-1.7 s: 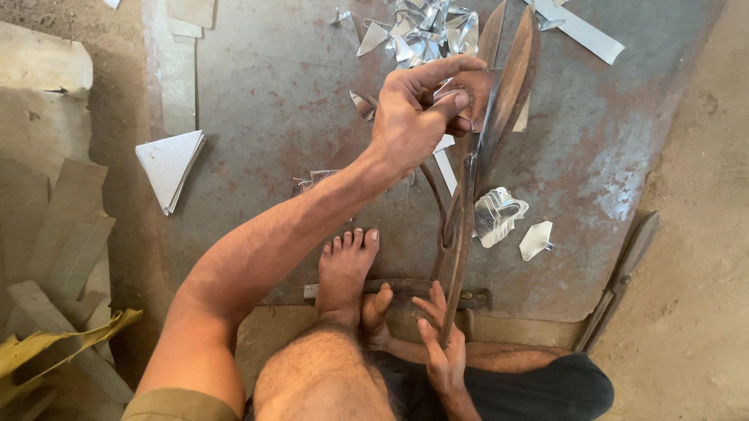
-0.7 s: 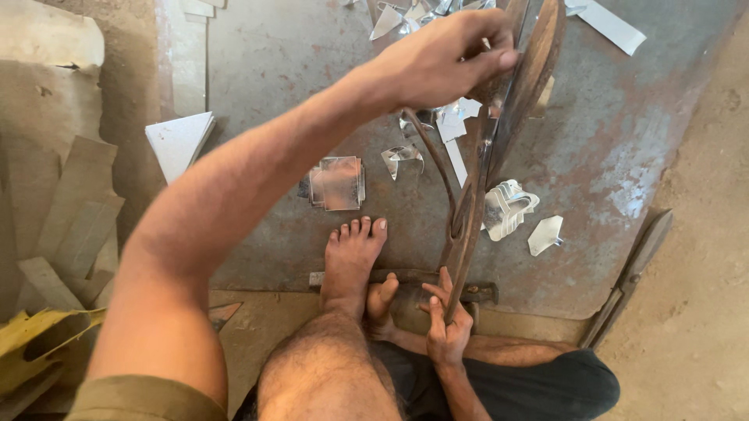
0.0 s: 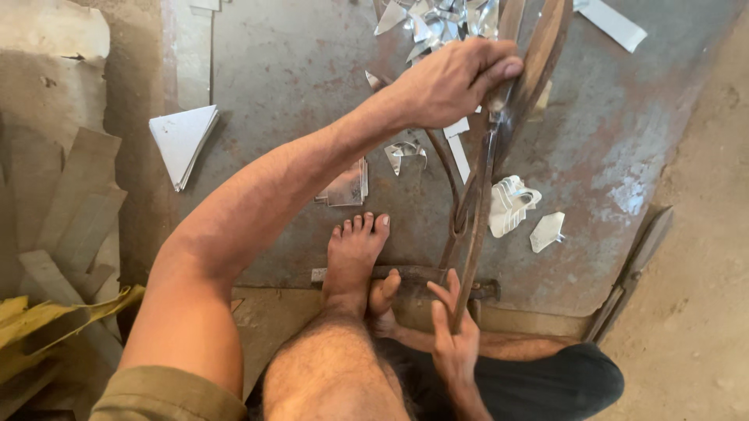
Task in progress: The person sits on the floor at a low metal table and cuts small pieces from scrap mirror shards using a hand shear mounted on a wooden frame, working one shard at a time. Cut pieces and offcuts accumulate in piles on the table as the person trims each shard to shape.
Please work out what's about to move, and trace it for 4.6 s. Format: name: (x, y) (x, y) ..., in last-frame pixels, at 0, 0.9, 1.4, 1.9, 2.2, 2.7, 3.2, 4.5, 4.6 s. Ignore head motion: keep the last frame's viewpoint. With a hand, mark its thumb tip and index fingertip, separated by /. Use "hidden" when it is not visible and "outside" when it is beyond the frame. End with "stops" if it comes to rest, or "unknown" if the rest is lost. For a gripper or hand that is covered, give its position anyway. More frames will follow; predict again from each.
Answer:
small shiny metal piece: (506, 94) (493, 94) (487, 89) (466, 177) (471, 238) (548, 234) stops
small shiny metal piece: (346, 185) (346, 185) (346, 185) (346, 185) (346, 185) (359, 183) (364, 216) (440, 265) (444, 254)
left hand: (526, 59)/(499, 77) (467, 80)/(493, 94) (464, 81)/(484, 104) (456, 164)/(454, 183) (447, 234)/(439, 220) (348, 203)/(363, 140) (354, 215)/(367, 199) (438, 305)/(442, 224) (449, 299)/(449, 213)
right hand: (441, 317)/(429, 300) (441, 294)/(457, 260) (441, 268)/(449, 246) (448, 271)/(469, 255) (470, 249)/(473, 246) (554, 234)/(578, 230) (422, 280)/(438, 258) (401, 292)/(447, 230) (404, 286)/(458, 226)

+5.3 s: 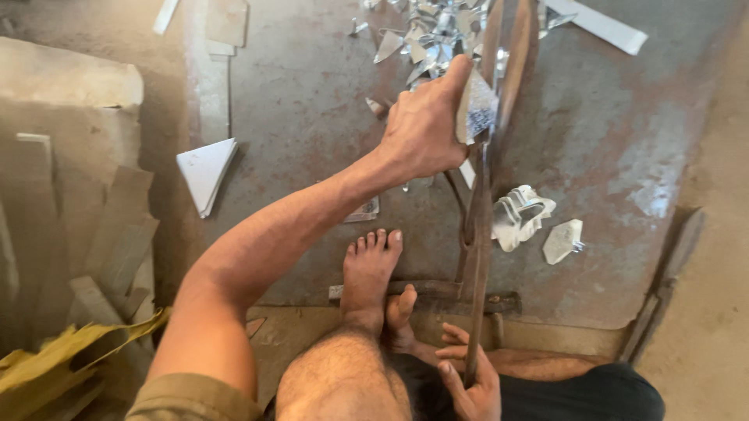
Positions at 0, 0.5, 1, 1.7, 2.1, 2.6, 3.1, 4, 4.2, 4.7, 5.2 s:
small shiny metal piece: (476, 108) (478, 105) (482, 107) (478, 118) (459, 172) (454, 279) (423, 81) (457, 99) (458, 99) (456, 103) (450, 118)
left hand: (461, 138)/(459, 82) (462, 148)/(463, 85) (470, 151)/(467, 83) (477, 157)/(458, 95) (472, 217)/(456, 170) (440, 278)/(459, 249) (411, 89)/(415, 86) (445, 97)/(450, 90) (448, 96)/(453, 89) (447, 107)/(450, 101) (438, 117)/(441, 113)
right hand: (439, 363)/(440, 354) (447, 367)/(444, 352) (450, 340)/(443, 324) (447, 322)/(453, 298) (440, 292)/(491, 261) (437, 315)/(463, 235) (437, 309)/(487, 267) (453, 342)/(454, 326) (448, 330)/(462, 302) (459, 300)/(467, 279) (445, 322)/(463, 301)

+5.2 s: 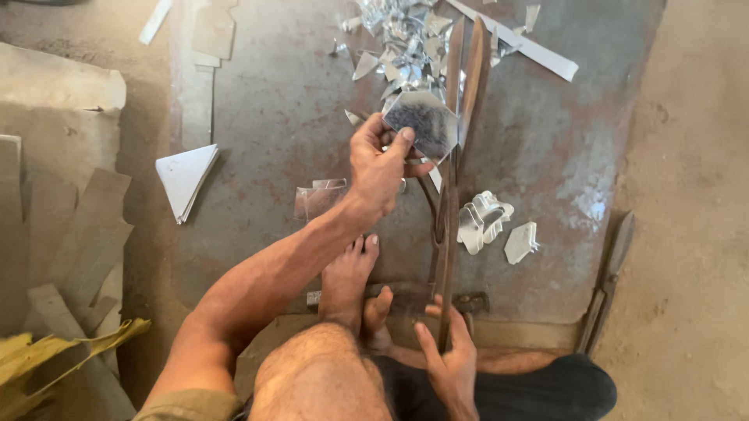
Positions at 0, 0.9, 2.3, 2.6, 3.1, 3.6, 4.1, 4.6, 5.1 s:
small shiny metal piece: (421, 126) (417, 243) (433, 214) (448, 210) (442, 86) (447, 89) (448, 96) (443, 95) (440, 119)
left hand: (410, 128)/(412, 124) (403, 244)/(383, 190) (418, 212)/(425, 203) (428, 200)/(435, 183) (429, 87)/(433, 68) (436, 93)/(440, 74) (436, 101)/(440, 80) (432, 104)/(433, 81) (429, 124)/(432, 104)
right hand: (420, 321)/(436, 300) (410, 263)/(414, 256) (433, 235)/(433, 235) (442, 248)/(456, 235) (427, 336)/(422, 333) (432, 323)/(425, 316) (423, 306)/(442, 275) (426, 295)/(438, 269) (423, 304)/(439, 270)

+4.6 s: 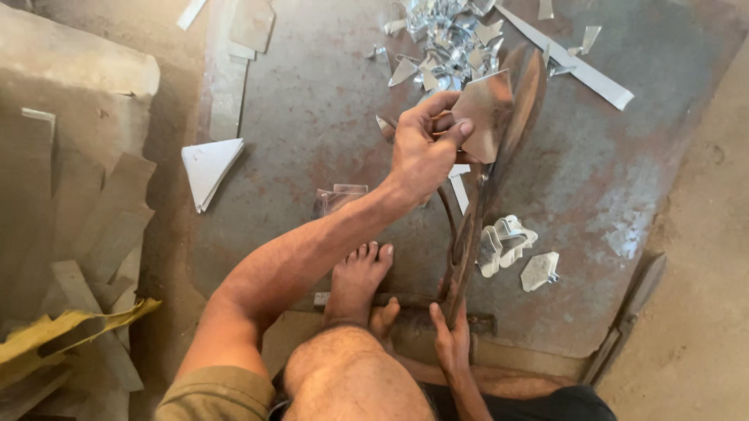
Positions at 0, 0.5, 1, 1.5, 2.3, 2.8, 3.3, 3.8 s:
large rusty metal shears: (485, 187) (480, 201) (478, 203) (483, 194) (483, 194) (486, 186) stops
small shiny metal piece: (483, 116) (476, 140) (475, 133) (490, 90) (455, 253) (503, 123) (503, 131) (507, 135)
left hand: (470, 124)/(474, 99) (464, 144)/(470, 123) (463, 137)/(466, 114) (434, 109)/(466, 115) (440, 248)/(440, 244) (486, 123)/(483, 127) (489, 130)/(483, 137) (489, 133)/(492, 134)
right hand: (435, 310)/(451, 285) (431, 319)/(451, 286) (432, 330)/(427, 312) (447, 337)/(499, 310) (465, 276)/(481, 256) (428, 353)/(418, 345) (427, 348)/(423, 333) (434, 321)/(432, 308)

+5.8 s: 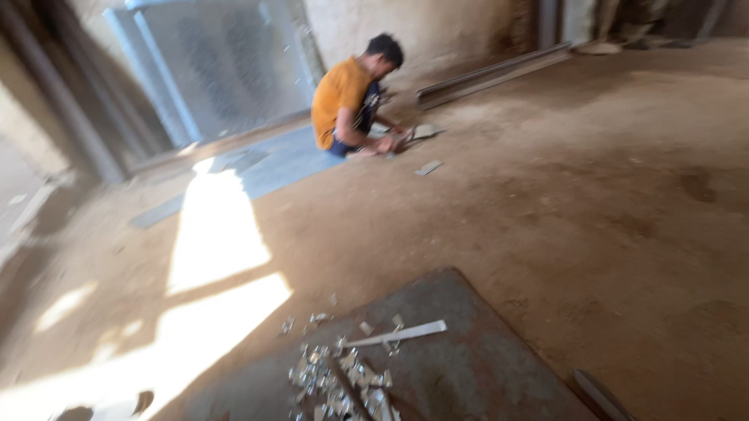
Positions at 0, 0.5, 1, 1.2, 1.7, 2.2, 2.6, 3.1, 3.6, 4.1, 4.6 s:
large rusty metal shears: (357, 403) (357, 403) (357, 403) (357, 403) (357, 403) (357, 403) outside outside outside outside outside
small shiny metal piece: hidden hidden hidden hidden outside outside (326, 379) (369, 403) (371, 406) (365, 408) (375, 405)
right hand: (367, 406)/(366, 384) (254, 163)/(261, 146) (281, 280)/(283, 266) (331, 389)/(329, 374) outside outside outside outside outside outside outside

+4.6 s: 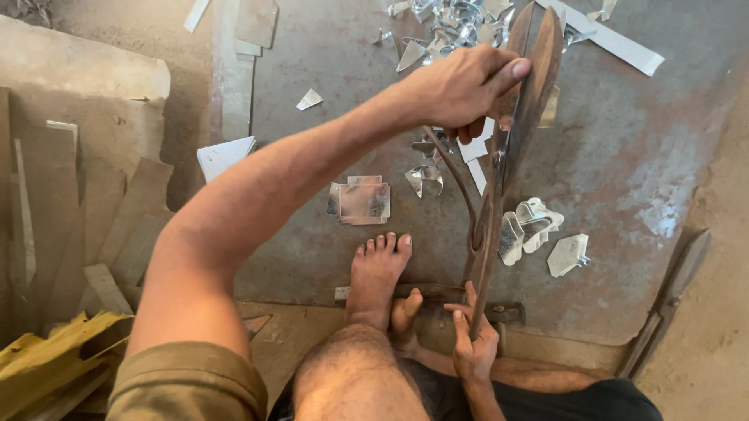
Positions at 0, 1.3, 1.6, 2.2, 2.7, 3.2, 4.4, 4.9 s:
large rusty metal shears: (496, 175) (500, 178) (500, 173) (501, 176) (512, 187) stops
small shiny metal piece: (513, 105) (499, 113) (501, 119) (488, 124) (478, 197) (553, 263) (572, 259) (572, 259)
shiny rectangular metal piece: (364, 200) (364, 200) (364, 200) (364, 200) (364, 200) (364, 200) (413, 254) (440, 295)
left hand: (523, 63)/(515, 90) (476, 101)/(500, 112) (477, 105)/(499, 122) (471, 117)/(487, 141) (463, 187)/(461, 206) (396, 227)/(401, 191) (414, 281)/(409, 237) (435, 316)/(452, 281)
right hand: (459, 313)/(448, 305) (473, 313)/(479, 283) (457, 282)/(474, 260) (454, 299)/(455, 296) (473, 292)/(496, 275) (545, 265)/(553, 264) (429, 324)/(468, 283) (410, 327)/(463, 263)

